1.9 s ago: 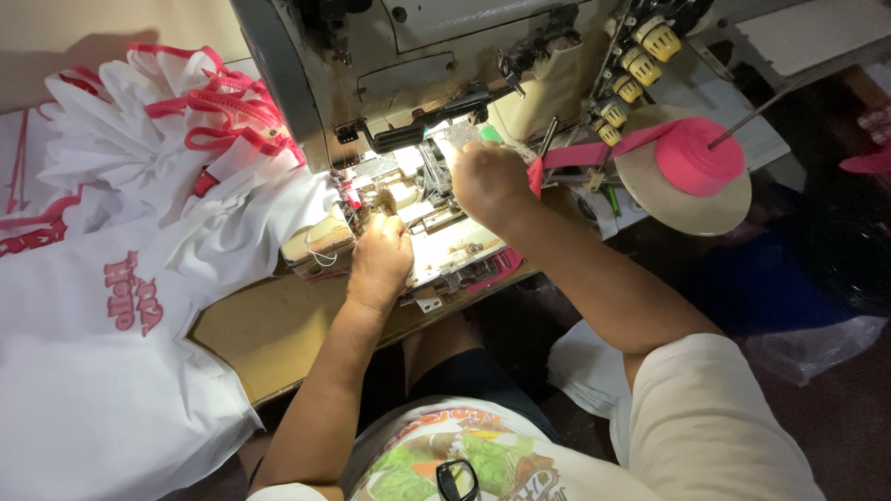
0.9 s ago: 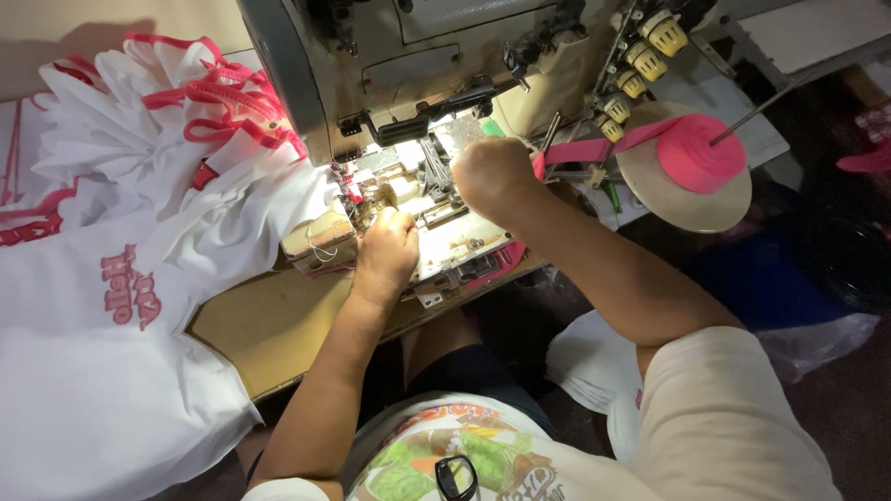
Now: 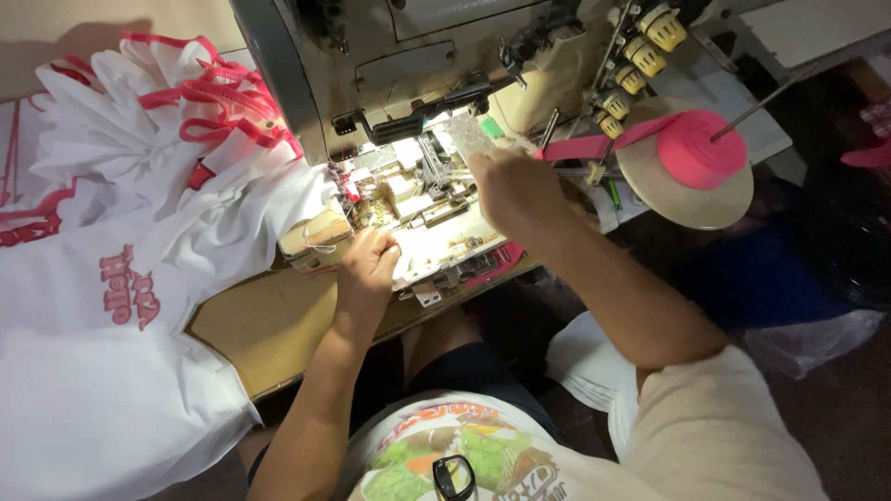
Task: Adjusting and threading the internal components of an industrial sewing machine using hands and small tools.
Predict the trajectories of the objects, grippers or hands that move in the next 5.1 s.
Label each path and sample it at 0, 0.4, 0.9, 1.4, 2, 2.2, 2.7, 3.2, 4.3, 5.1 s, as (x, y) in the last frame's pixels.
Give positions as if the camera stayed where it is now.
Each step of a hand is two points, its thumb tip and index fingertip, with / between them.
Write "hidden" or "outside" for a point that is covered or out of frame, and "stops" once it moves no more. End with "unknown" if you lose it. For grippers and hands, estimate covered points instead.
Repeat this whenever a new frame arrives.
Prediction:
metal tweezers: hidden (407, 245) (420, 274) (441, 267) (438, 177) (431, 178) (410, 205) (421, 203) (434, 203) (443, 204)
white thread: (319, 245) (321, 252) (429, 235) (438, 243) hidden hidden hidden hidden hidden hidden
left hand: (395, 251)/(396, 259) (412, 267)/(414, 272) (404, 228)/(413, 212) (385, 213)/(406, 209) (408, 233)/(428, 236) (408, 232)/(427, 237) (411, 236)/(429, 244) (408, 237)/(429, 243) (413, 224)/(420, 226) (415, 225)/(419, 229)
right hand: (489, 188)/(488, 187) (413, 251)/(397, 230) (421, 269)/(418, 269) (476, 264)/(468, 269) (433, 206)/(412, 185) (433, 209)/(415, 196) (436, 218)/(396, 172) (424, 217)/(411, 204) (433, 219)/(437, 210) (439, 219)/(439, 228)

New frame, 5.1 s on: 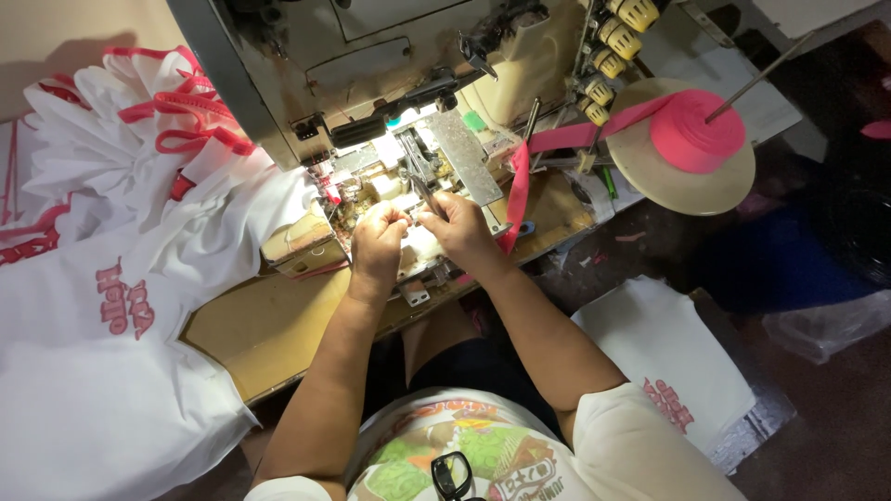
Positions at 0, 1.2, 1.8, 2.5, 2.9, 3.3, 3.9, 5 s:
metal tweezers: (430, 200) (443, 213) (458, 228) (473, 269) (485, 231) (475, 225) hidden hidden
white thread: hidden (342, 256) (306, 278) (314, 256) (319, 256) (273, 303) (282, 309) (292, 298)
left hand: (404, 223)/(408, 227) (310, 243)/(318, 245) (287, 288)/(277, 277) (304, 286)/(309, 296) (259, 294)/(267, 308) (201, 354)/(216, 363) (220, 380)/(233, 392) (245, 361)/(258, 370)
right hand: (427, 216)/(427, 225) (439, 231)/(436, 231) (448, 240)/(450, 244) (463, 286)/(468, 291) (473, 256)/(474, 265) (463, 242)/(470, 254) (465, 200)/(452, 207) (441, 194)/(406, 197)

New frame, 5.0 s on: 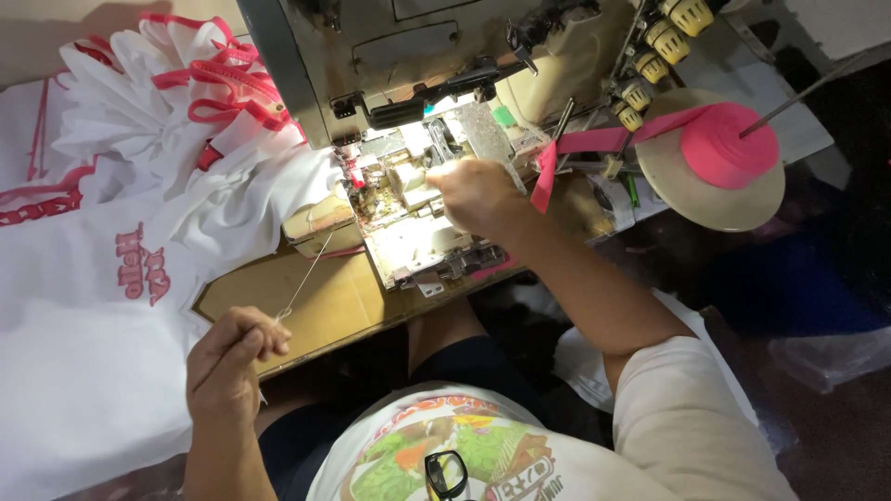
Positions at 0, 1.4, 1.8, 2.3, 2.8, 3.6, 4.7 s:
metal tweezers: hidden hidden (419, 319) (441, 231) (460, 151) (505, 237) hidden
white thread: (308, 276) (313, 264) (293, 264) (298, 276) (291, 283) (299, 284) hidden
left hand: (257, 334)/(269, 345) (233, 389)/(257, 371) (253, 340)/(260, 344) (197, 417)/(218, 436) (198, 433)/(213, 408) (168, 483)/(200, 471) (235, 251)/(235, 219)
right hand: (462, 186)/(426, 186) (297, 368)/(297, 364) (447, 303)/(434, 294) (460, 159)/(465, 170) (484, 156)/(507, 169) (506, 247)/(495, 233) outside

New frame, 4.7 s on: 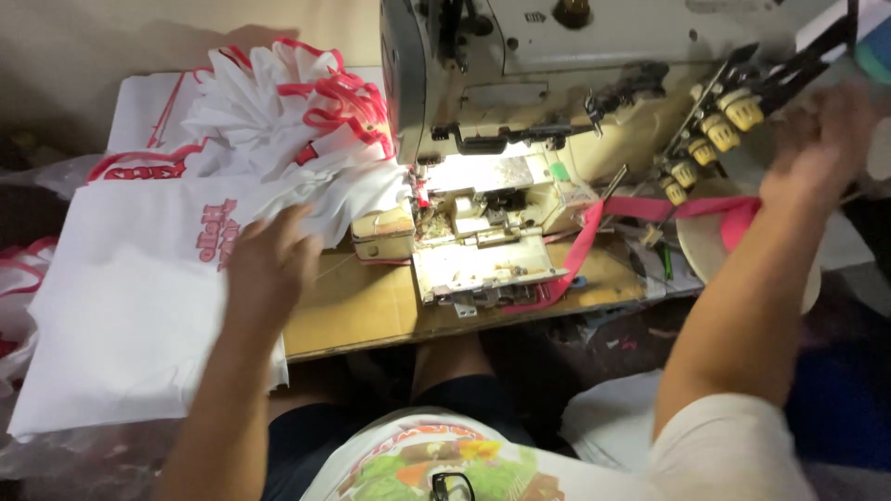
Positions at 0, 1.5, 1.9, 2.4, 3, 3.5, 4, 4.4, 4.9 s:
blue thread snips: (576, 283) (576, 283) hidden hidden hidden (549, 281) (517, 275) (400, 209) (438, 296)
white garment with pink trim: (330, 192) (318, 178) (323, 176) (296, 149) (288, 178) (288, 178) (277, 184) (272, 199) (279, 231)
hinged sewing machine front cover: (483, 266) (483, 266) (483, 266) (484, 266) (483, 269) (498, 220) (480, 227) stops
white thread: hidden hidden hidden hidden (328, 372) hidden hidden hidden (361, 268)
left hand: (309, 238)/(316, 211) (393, 172)/(384, 161) (400, 168)/(393, 159) (359, 150)/(347, 132) (489, 355)/(500, 341) (493, 238)/(497, 235) (354, 202)/(353, 192) (372, 242)/(366, 238) (374, 390)/(377, 380)
right hand: (834, 98)/(836, 93) (750, 199)/(721, 209) (574, 284)/(565, 268) (568, 282)/(567, 281) (569, 286)/(564, 280) (553, 288)/(554, 268) (526, 281)/(511, 266) (407, 219)/(407, 199) (432, 300)/(433, 283)

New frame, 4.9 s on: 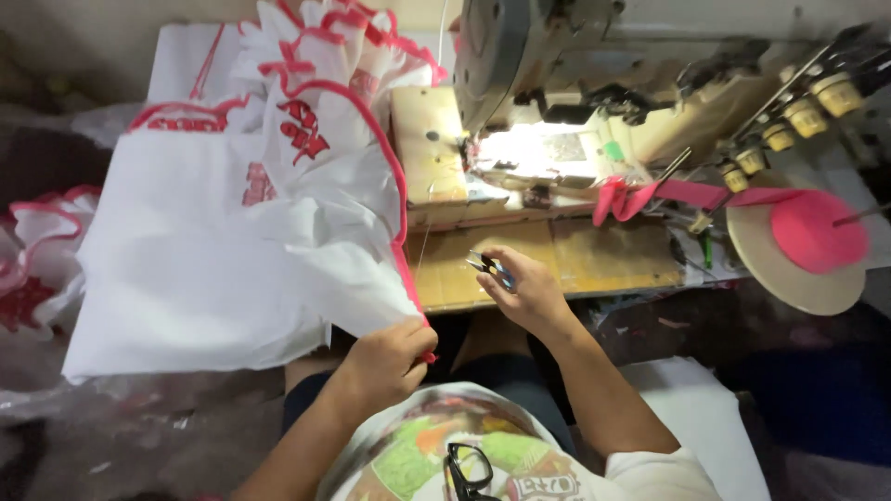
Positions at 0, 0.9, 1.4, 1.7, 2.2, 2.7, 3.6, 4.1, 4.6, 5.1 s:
blue thread snips: (496, 271) (424, 279) (447, 260) (441, 255) (382, 254) (393, 259) (511, 258) (562, 248) stops
white garment with pink trim: (334, 195) (329, 204) (326, 210) (324, 204) (325, 217) (335, 219) (335, 214) (305, 201) stops
left hand: (423, 361)/(427, 351) (414, 339)/(420, 328) (410, 365)/(418, 364) (381, 274)/(369, 249) (368, 294)/(365, 294) (358, 298)/(371, 306) (375, 272)/(396, 250) (301, 205)/(291, 200) (358, 252)/(363, 232) (573, 250)/(592, 226)
right hand: (481, 276)/(482, 258) (420, 286)/(420, 261) (440, 264)/(445, 245) (439, 263)/(441, 241) (400, 258)/(392, 246) (397, 267)/(394, 250) (504, 265)/(505, 246) (703, 282)/(685, 279) (675, 270)/(682, 263) (640, 269)/(635, 266)

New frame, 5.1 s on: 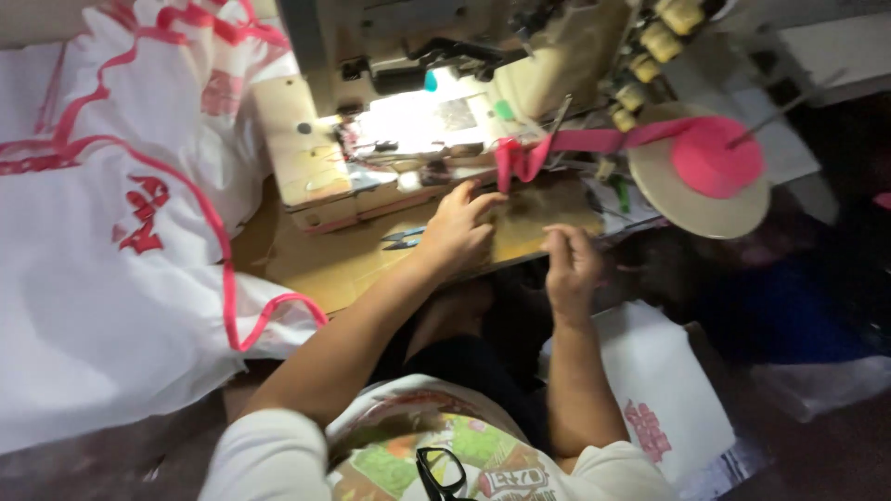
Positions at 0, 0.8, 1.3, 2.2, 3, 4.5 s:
blue thread snips: (405, 239) (405, 239) (405, 239) hidden (502, 189) hidden
left hand: (484, 227)/(499, 199) (432, 216)/(441, 184) (439, 206)/(447, 161) (443, 211)/(446, 162) (452, 211)/(445, 162) (453, 217)/(438, 194)
right hand: (551, 234)/(546, 231) (450, 177)/(453, 179) (468, 163)/(477, 174) (460, 172)/(463, 175) (512, 204)/(504, 201) (427, 186)/(426, 181)

